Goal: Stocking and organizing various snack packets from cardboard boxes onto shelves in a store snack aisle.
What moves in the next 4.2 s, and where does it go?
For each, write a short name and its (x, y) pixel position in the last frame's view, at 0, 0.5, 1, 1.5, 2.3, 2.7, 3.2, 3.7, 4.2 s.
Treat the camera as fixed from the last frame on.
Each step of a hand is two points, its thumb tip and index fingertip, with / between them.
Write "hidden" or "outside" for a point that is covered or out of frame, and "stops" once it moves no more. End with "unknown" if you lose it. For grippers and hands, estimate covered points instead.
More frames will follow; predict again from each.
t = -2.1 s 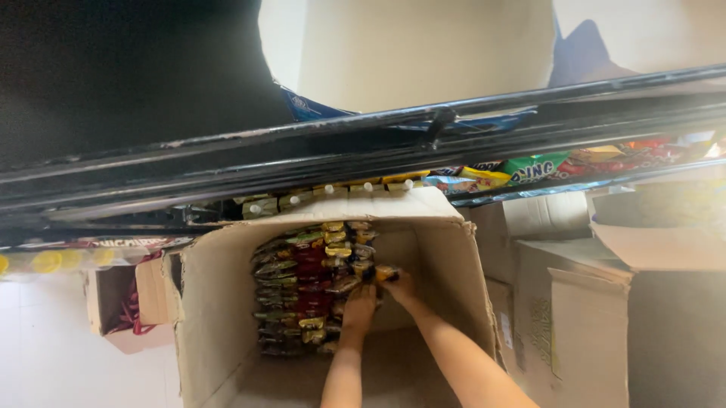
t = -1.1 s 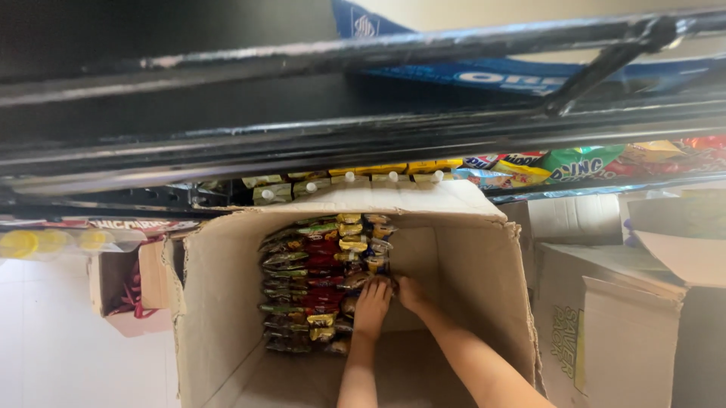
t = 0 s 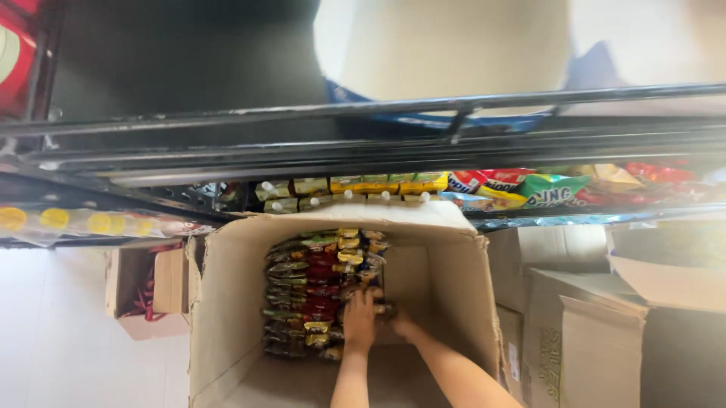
blue and yellow snack cake packet: (383, 309) (400, 300) stops
blue and orange snack cake packet: hidden hidden outside outside outside outside outside outside (412, 351)
blue and cream snack cake packet: hidden hidden outside outside outside outside outside outside (489, 341)
left hand: (375, 319)/(374, 289) (362, 331)/(353, 305) (529, 326)/(526, 299) outside outside outside outside outside (419, 346)/(394, 323)
right hand: (380, 320)/(380, 302) (388, 324)/(385, 311) (516, 323)/(508, 304) outside outside outside outside outside (489, 327)/(463, 316)

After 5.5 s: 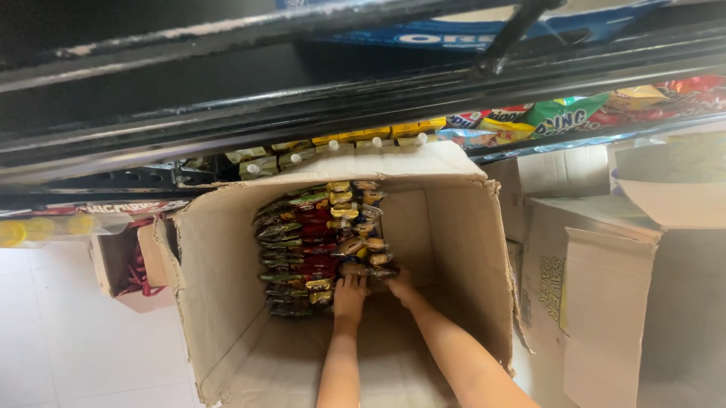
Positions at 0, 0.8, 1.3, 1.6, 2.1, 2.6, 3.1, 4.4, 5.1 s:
blue and cream snack cake packet: outside outside outside outside outside outside outside (543, 300) (362, 292)
blue and cream snack cake packet: hidden hidden hidden hidden outside outside outside outside (390, 289)
left hand: (361, 292)/(362, 276) (326, 300)/(325, 282) (430, 313)/(424, 294) outside outside outside outside (529, 293)/(522, 242) (370, 317)/(375, 296)
right hand: (384, 281)/(386, 264) (390, 284)/(388, 280) (461, 285)/(447, 266) (701, 284)/(670, 250) outside outside outside (660, 275)/(660, 213) (389, 300)/(389, 276)

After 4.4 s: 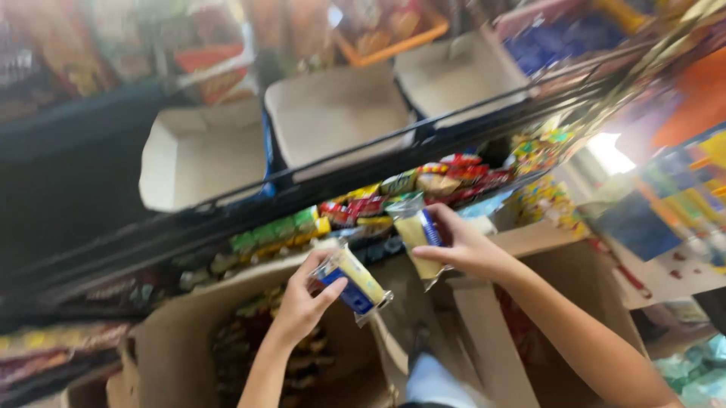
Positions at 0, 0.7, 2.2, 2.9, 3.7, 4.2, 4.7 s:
blue and cream snack cake packet: (352, 283) (322, 344) (322, 349) (311, 344) hidden hidden hidden
blue and cream snack cake packet: (420, 238) (340, 333) (342, 351) (331, 338) (331, 356) hidden hidden
left hand: (341, 281)/(338, 254) (333, 365)/(335, 345) (330, 340)/(334, 331) (299, 327)/(296, 324) (305, 339)/(302, 331) (331, 300)/(331, 289) (496, 164)/(504, 157)
right hand: (416, 253)/(418, 219) (345, 344)/(344, 324) (349, 359)/(351, 351) (339, 317)/(338, 324) (355, 305)/(352, 312) (336, 278)/(326, 280) (565, 184)/(542, 178)

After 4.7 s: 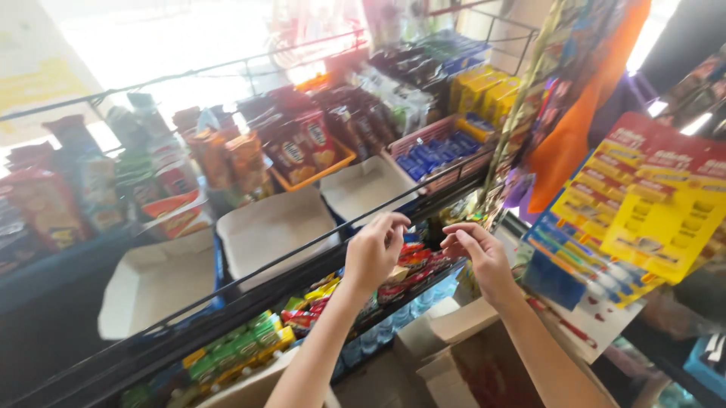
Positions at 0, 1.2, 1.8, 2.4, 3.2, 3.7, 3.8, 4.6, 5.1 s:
blue and orange snack cake packet: (473, 129) (449, 117) (389, 166) (385, 168) (349, 306) outside outside (289, 388) (299, 376)
blue and cream snack cake packet: (411, 168) (411, 168) (409, 163) (407, 155) (403, 270) (295, 394) (285, 393) (305, 354) (310, 355)
left hand: (402, 228)/(406, 222) (401, 167)/(393, 177) (382, 159)/(367, 165) (379, 161)/(363, 166) (337, 293)/(327, 282) outside outside (288, 395)/(279, 397) (302, 378)/(292, 374)
right hand: (462, 233)/(446, 233) (449, 131)/(461, 105) (401, 169)/(399, 160) (402, 157)/(408, 147) (406, 247)/(386, 255) (285, 390)/(289, 376) (284, 395)/(286, 376) (311, 355)/(311, 344) (313, 350)/(316, 339)

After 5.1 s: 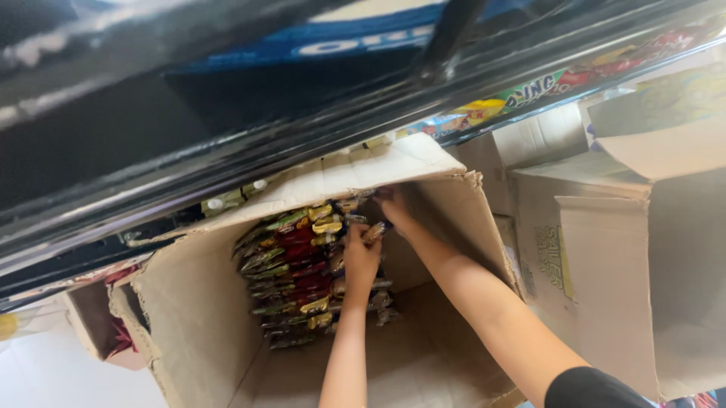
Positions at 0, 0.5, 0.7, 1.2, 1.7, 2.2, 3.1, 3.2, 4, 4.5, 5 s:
blue and orange snack cake packet: (372, 232) (380, 231) (394, 232) (394, 228) (390, 223) (385, 223) (372, 235) (371, 238) hidden hidden hidden
left hand: (378, 237)/(366, 228) (383, 236)/(374, 226) (392, 240)/(385, 230) (385, 250)/(386, 229) (383, 245)/(384, 228) (381, 267)/(380, 255) (401, 281)/(399, 259) (400, 282)/(399, 260) (385, 289)/(381, 276) outside outside
right hand: (376, 196)/(381, 183) (389, 215)/(389, 214) (390, 230)/(396, 228) (397, 219)/(396, 221) (392, 223)/(392, 220) (383, 221)/(381, 222) (371, 241)/(374, 237) (381, 250)/(383, 251) (379, 272)/(374, 268) outside outside

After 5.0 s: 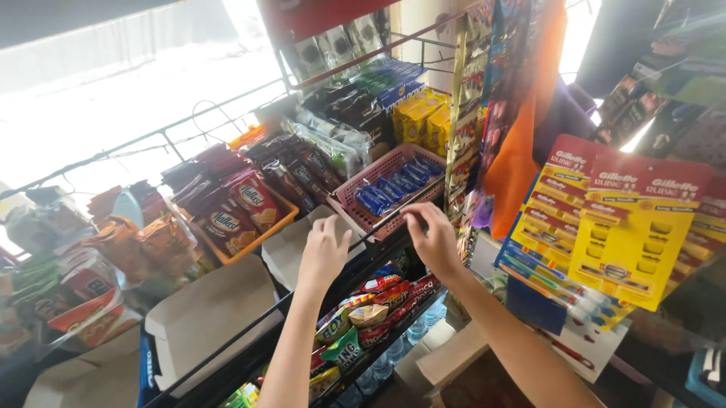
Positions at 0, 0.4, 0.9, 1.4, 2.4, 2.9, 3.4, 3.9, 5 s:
blue and orange snack cake packet: (372, 202) (365, 196) (343, 200) (334, 214) (316, 286) outside outside outside outside
blue and cream snack cake packet: (389, 190) (389, 190) (389, 190) (377, 193) (372, 229) outside outside outside outside
left hand: (345, 228)/(338, 217) (335, 225)/(333, 220) (336, 219)/(309, 205) (327, 215)/(306, 211) (303, 295)/(280, 280) outside outside outside outside
right hand: (412, 216)/(407, 212) (366, 214)/(373, 193) (353, 213)/(353, 194) (374, 206)/(384, 187) (369, 246)/(377, 221) outside/(325, 404) outside outside outside

